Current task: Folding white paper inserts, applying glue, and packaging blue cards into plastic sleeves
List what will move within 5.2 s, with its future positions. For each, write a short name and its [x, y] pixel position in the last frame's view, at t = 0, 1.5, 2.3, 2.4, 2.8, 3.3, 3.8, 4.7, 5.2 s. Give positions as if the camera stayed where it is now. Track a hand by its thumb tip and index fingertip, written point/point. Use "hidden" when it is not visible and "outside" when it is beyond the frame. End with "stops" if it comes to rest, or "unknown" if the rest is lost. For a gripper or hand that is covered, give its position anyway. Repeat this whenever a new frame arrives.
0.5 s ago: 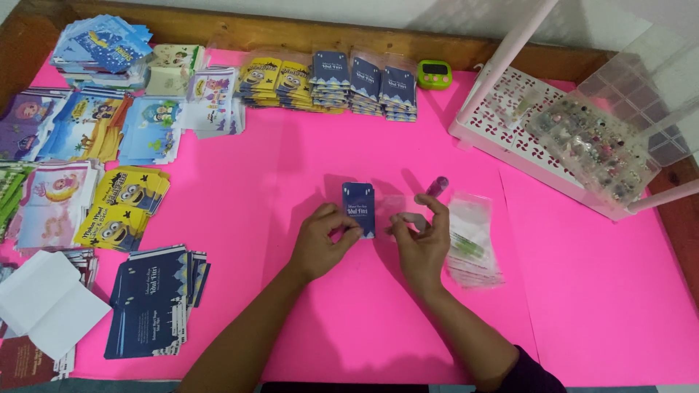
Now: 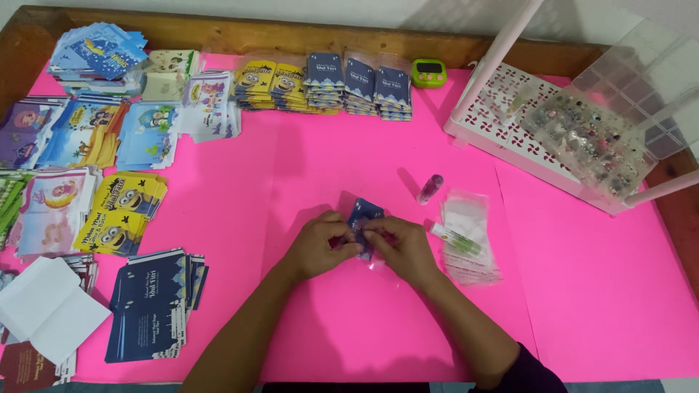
stack of dark blue Idul Fitri cards: [364, 223] [357, 209] [345, 193] [344, 190] [336, 188] [336, 198] [348, 207] [353, 213] [350, 219]
clear plastic sleeve: [378, 249] [372, 257] [358, 254] [360, 242] [368, 247] [374, 253] [379, 256] [386, 252] [390, 254]
left hand: [357, 250]/[350, 245] [357, 239]/[351, 233] [350, 224]/[347, 219] [341, 219]/[346, 214] [336, 217]/[302, 171] [341, 217]/[340, 210] [353, 226]/[353, 220] [352, 230]/[354, 220] [348, 234]/[352, 230]
right hand: [364, 235]/[360, 227] [359, 251]/[367, 206] [363, 242]/[357, 238] [369, 235]/[368, 230] [370, 235]/[370, 235] [362, 240]/[362, 232] [368, 237]/[374, 224] [374, 232]/[383, 214] [382, 223]/[376, 221]

